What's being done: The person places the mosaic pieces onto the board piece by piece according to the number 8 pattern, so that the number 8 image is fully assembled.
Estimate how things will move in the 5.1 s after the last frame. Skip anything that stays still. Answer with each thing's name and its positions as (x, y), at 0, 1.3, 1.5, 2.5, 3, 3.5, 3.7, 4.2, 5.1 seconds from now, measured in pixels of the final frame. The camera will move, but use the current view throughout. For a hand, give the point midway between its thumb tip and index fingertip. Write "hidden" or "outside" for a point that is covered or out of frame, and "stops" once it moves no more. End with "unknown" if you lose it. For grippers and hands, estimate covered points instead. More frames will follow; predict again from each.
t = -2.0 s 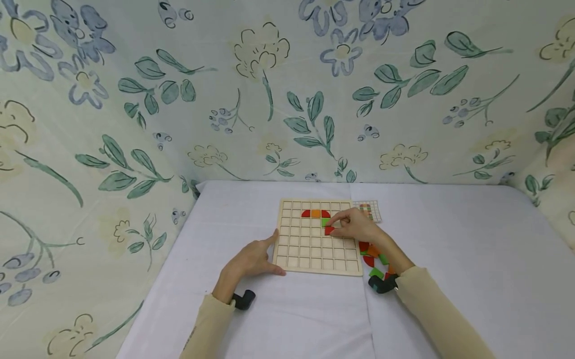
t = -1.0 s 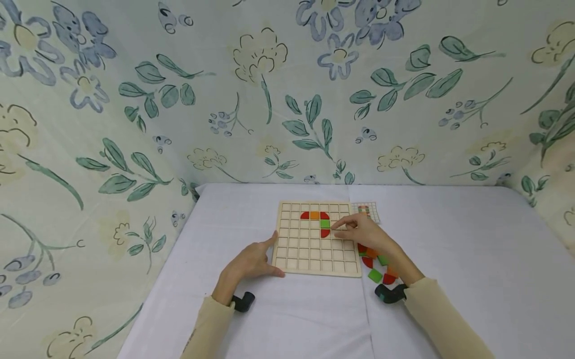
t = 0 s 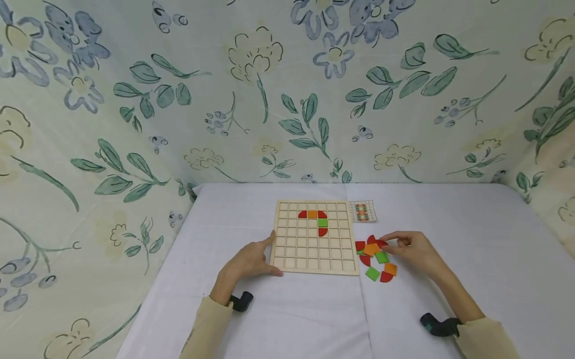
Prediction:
orange square tile: (371, 249) (370, 248) (370, 248) (371, 247) (345, 239) (320, 233) (316, 232) stops
right hand: (387, 245) (375, 250) (375, 250) (375, 248) (351, 240) (327, 235) (322, 234) (320, 234) (358, 236)

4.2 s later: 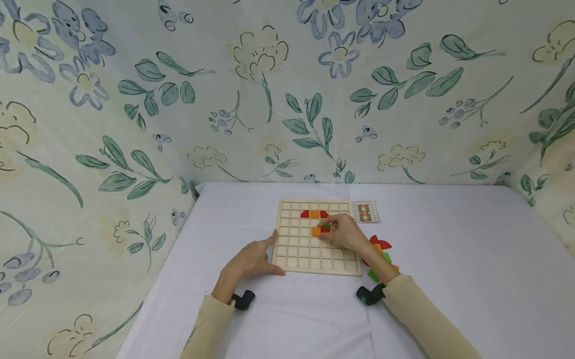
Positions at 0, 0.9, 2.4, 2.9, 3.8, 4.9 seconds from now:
red quarter-circle tile: (385, 244) hidden (386, 241) (386, 240) (385, 238) (323, 231)
right hand: (322, 234) (361, 237) (392, 243) (394, 240) (394, 241) (329, 233)

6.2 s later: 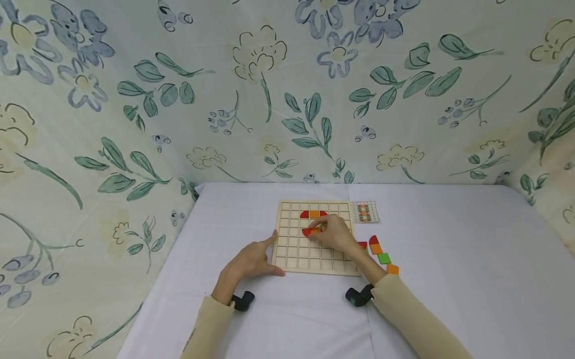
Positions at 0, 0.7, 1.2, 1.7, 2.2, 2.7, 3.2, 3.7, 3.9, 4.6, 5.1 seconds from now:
green square tile: (385, 258) (385, 258) (385, 258) (385, 258) (385, 258) (387, 258) (388, 256) (389, 254) (392, 254) (371, 240) (330, 227)
right hand: (313, 234) (311, 234) (316, 232) (361, 238) (391, 258) (394, 260) (397, 259) (400, 256) (402, 257) (381, 242) (339, 228)

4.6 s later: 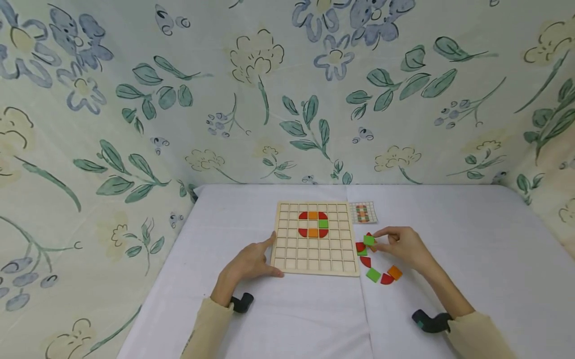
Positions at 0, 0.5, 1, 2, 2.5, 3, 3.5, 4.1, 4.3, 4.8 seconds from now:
green square tile: (369, 240) (329, 228) (309, 224) (303, 223) stops
right hand: (379, 242) (337, 229) (317, 226) (311, 224) (311, 223) (347, 227) (377, 238) (382, 247) (385, 247) (389, 247)

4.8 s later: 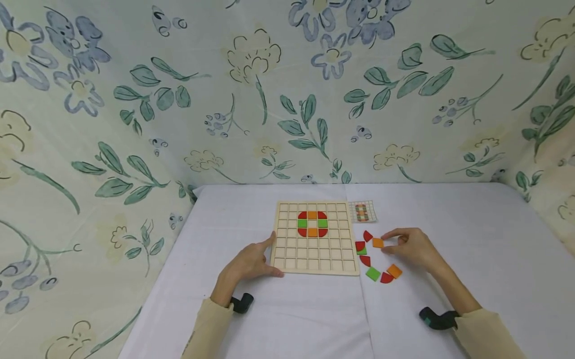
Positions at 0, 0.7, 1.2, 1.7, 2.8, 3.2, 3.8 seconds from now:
orange square tile: (377, 242) (377, 241) (371, 237) (344, 236) (316, 242) stops
right hand: (389, 245) (387, 243) (380, 238) (351, 237) (323, 244) (320, 244) (333, 241)

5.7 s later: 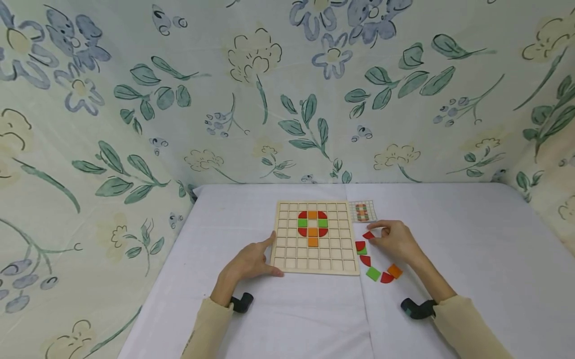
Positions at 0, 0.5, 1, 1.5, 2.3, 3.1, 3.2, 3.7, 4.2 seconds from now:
red quarter-circle tile: (368, 235) (370, 235) (370, 233) (370, 233) (371, 232) (371, 232) (369, 230) (340, 237) (325, 243)
right hand: (374, 235) (374, 236) (372, 235) (377, 235) (377, 233) (377, 233) (375, 233) (345, 239) (330, 246)

